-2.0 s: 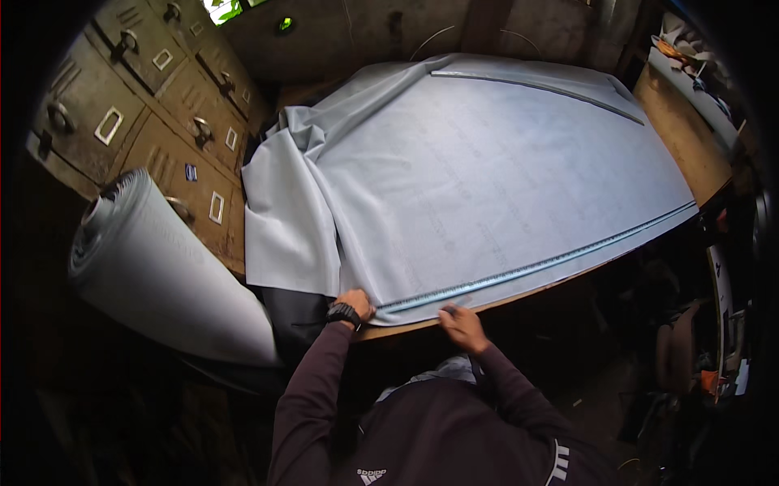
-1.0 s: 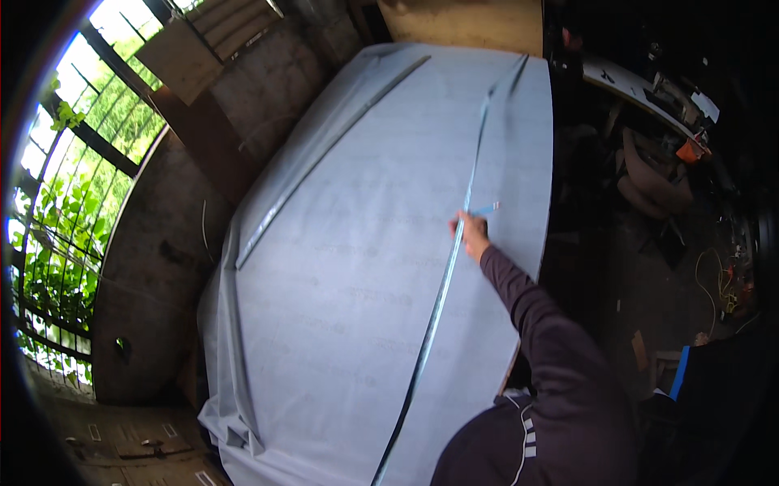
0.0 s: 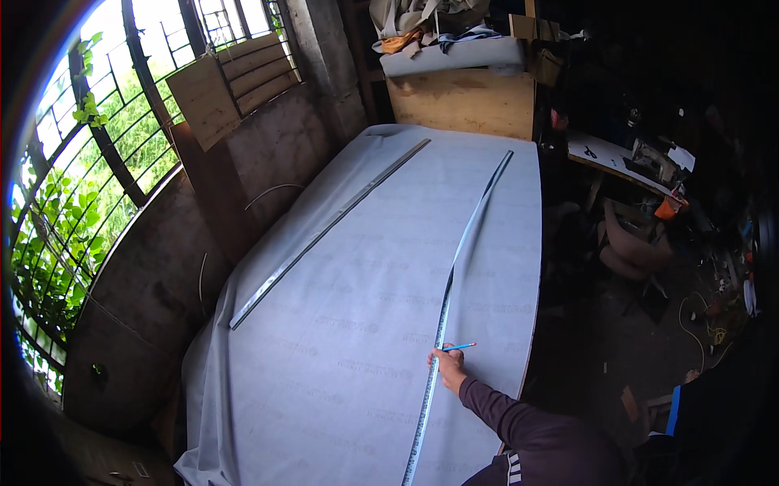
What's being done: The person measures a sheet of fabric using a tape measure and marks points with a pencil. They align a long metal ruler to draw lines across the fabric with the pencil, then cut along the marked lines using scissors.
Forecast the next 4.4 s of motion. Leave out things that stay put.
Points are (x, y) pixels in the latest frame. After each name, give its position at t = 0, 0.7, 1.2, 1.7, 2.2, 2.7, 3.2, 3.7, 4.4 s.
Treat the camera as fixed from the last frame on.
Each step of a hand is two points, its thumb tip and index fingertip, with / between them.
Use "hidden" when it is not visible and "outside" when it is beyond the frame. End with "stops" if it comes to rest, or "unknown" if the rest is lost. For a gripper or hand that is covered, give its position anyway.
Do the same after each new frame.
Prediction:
yellow and black tape measure with blue blade: (444, 313) (429, 310) (379, 303) (371, 304) (369, 303) (346, 344) (323, 403) (318, 410) (311, 413)
blue pencil: (458, 347) (440, 330) (409, 350) (408, 349) (408, 349) (368, 322) (384, 314) (385, 310) (294, 460)
left hand: outside outside (305, 476)/(305, 477) (295, 472)/(298, 476) (290, 469)/(291, 472) (290, 465)/(290, 469) (282, 478)/(281, 477) (279, 483)/outside (280, 481)/(274, 483)
right hand: (432, 350)/(436, 350) (419, 334)/(421, 333) (403, 350)/(401, 337) (402, 348)/(401, 336) (403, 349)/(402, 336) (362, 322)/(359, 309) (373, 316)/(372, 303) (373, 311)/(372, 297) (282, 471)/(285, 471)

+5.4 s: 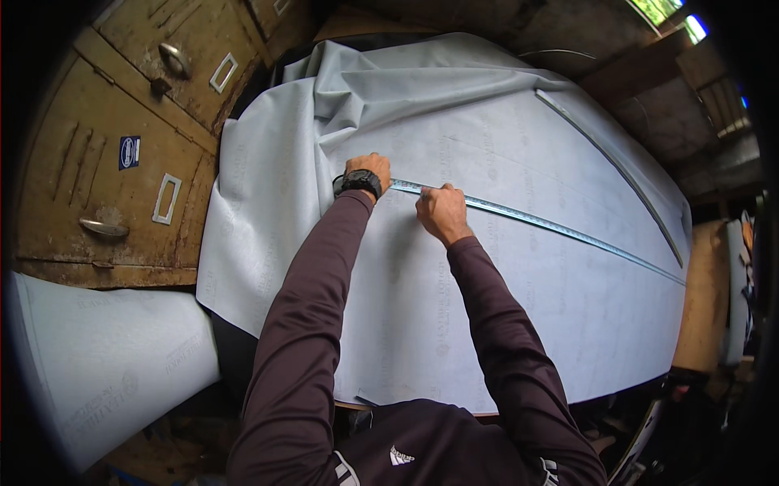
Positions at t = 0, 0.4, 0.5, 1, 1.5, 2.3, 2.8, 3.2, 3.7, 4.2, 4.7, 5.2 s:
yellow and black tape measure with blue blade: (517, 215) (565, 285) (577, 305) (593, 339) (612, 354) (626, 335) (633, 317) (621, 355) (614, 339) (633, 350) stops
blue pencil: (465, 344) (470, 390) (474, 415) (495, 432) (508, 457) (597, 405) (664, 327) (652, 248) (649, 246) (645, 328) hidden hidden
long metal ruler: (621, 168) (621, 168) (621, 168) (621, 168) (621, 168) (621, 168) (621, 168) (621, 168) (604, 177) (627, 272) (660, 227) (530, 291)
left hand: (388, 181)/(380, 172) (399, 271)/(393, 269) (415, 314)/(408, 312) (465, 384)/(471, 377) (530, 391)/(524, 389) (572, 373)/(567, 369) (601, 372)/(595, 366) (614, 378)/(606, 377) (624, 342)/(623, 335) (672, 373)/(667, 368) unknown
right hand: (423, 196)/(426, 199) (465, 380)/(460, 376) (469, 404)/(463, 399) (497, 427)/(492, 422) (513, 450)/(510, 447) (601, 397)/(597, 392) (668, 318)/(665, 315) (656, 243)/(659, 232) (651, 245)/(653, 237) (637, 335)/(637, 330) (616, 364)/(613, 357) (534, 411)/(525, 402)

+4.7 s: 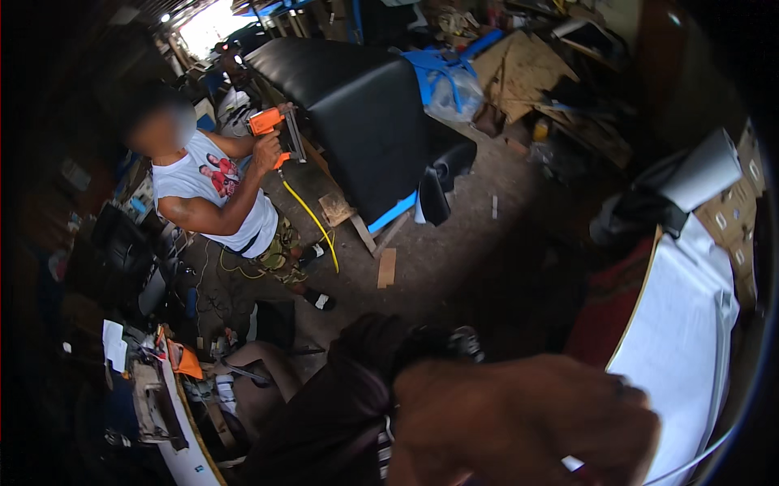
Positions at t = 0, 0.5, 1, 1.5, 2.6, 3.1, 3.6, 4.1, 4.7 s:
blue pencil: hidden hidden hidden (602, 288) (674, 306) stops
long metal ruler: hidden (677, 373) (639, 311) (623, 316) (637, 290) (637, 281) (639, 280) (650, 305) (649, 305)
left hand: outside (624, 172)/(660, 196) (650, 247)/(657, 224) (565, 229)/(561, 219) (545, 186)/(528, 185) (555, 183)/(540, 186) (554, 184)/(539, 187) (538, 187)/(538, 184) (529, 186)/(536, 183)
right hand: (573, 483)/(571, 484) (633, 355)/(627, 355) (660, 313)/(651, 312) (603, 284)/(599, 289) (673, 302)/(680, 305) stops

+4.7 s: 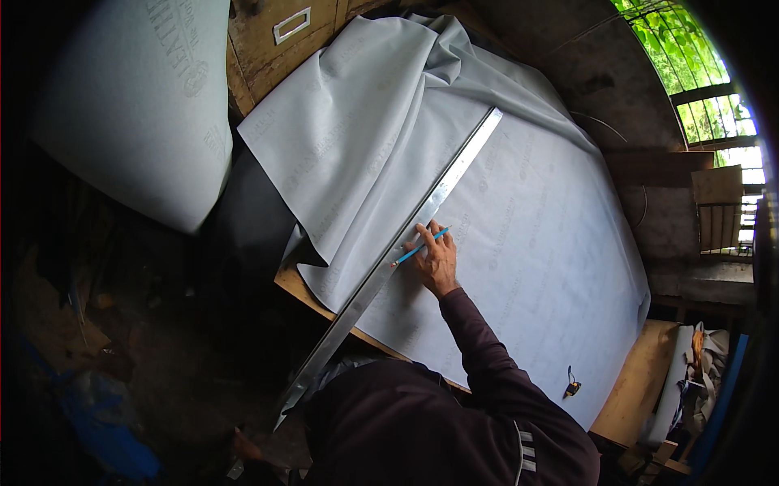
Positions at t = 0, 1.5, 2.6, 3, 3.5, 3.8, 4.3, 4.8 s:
blue pencil: (420, 248) hidden (465, 224) (356, 278) (385, 228) (484, 101) (478, 307) (439, 388)
long metal ruler: (387, 267) (361, 308) (363, 291) (355, 309) (418, 216) (424, 211) (431, 203) (470, 276)
left hand: (241, 434)/(229, 423) (241, 429)/(248, 439) (404, 294)/(400, 264) (402, 298)/(399, 279) (399, 304)/(395, 277) (395, 309)/(391, 279) (376, 291)/(369, 265) (351, 353)/(341, 338)

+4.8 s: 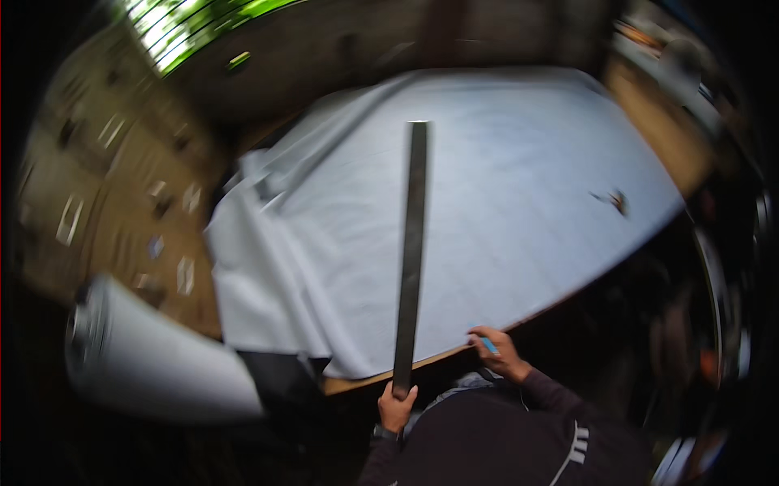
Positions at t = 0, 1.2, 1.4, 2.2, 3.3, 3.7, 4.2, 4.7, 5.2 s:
long metal ruler: (410, 267) (631, 245) (644, 226) (674, 173) (704, 174) (661, 239) stops
black-handled scissors: hidden (706, 253) (706, 253) (706, 253) (706, 253) (706, 253) (699, 259) (684, 274) (649, 301)
left hand: (415, 388)/(402, 385) (644, 338)/(639, 328) (658, 320)/(653, 313) (682, 252)/(679, 244) (682, 208)/(675, 200) (666, 218)/(662, 209) (628, 286)/(620, 292) (644, 285)/(635, 285) (642, 299)/(634, 290)
right hand: (472, 341)/(470, 337) (576, 444)/(576, 437) (593, 425)/(589, 420) (625, 375)/(618, 372) (670, 315)/(668, 318) (700, 267)/(699, 269) (695, 263)/(697, 263) (695, 255)/(696, 256) (654, 298)/(652, 294)

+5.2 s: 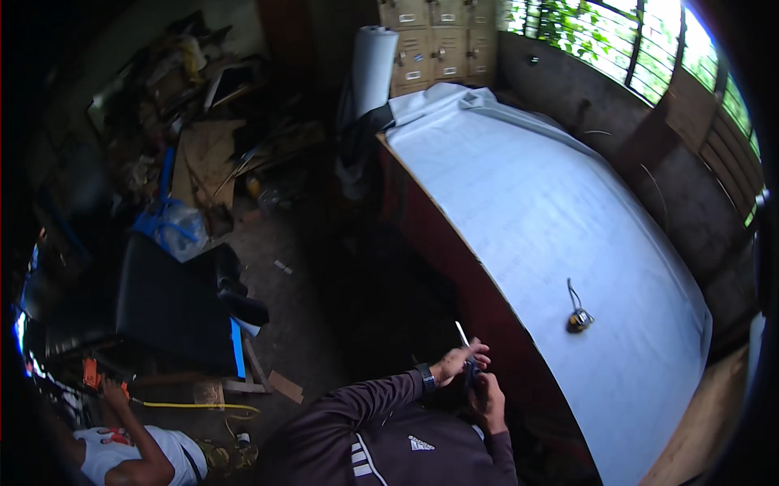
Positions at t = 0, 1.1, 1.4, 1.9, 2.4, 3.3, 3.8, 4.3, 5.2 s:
black-handled scissors: (469, 358) (368, 203) (400, 189) (397, 158) (376, 155) (379, 157) (383, 153) (390, 149) (402, 144)
large light gray fabric sheet: (560, 237) (560, 237) (560, 237) (560, 237) (447, 150) (443, 148) (445, 146) (448, 143) (456, 143)
left hand: (471, 345)/(483, 351) (346, 198)/(352, 199) (368, 171)/(371, 172) (390, 152)/(399, 150) (390, 152)/(395, 151) (389, 152)/(395, 150) (391, 149)/(393, 149) (391, 146)/(392, 146) (390, 143)/(391, 143)
right hand: (474, 391)/(480, 378) (380, 221)/(380, 215) (390, 199)/(393, 204) (387, 165)/(388, 172) (366, 158)/(362, 164) (372, 159)/(369, 164) (376, 155)/(373, 161) (383, 152)/(379, 157) (397, 147)/(393, 153)

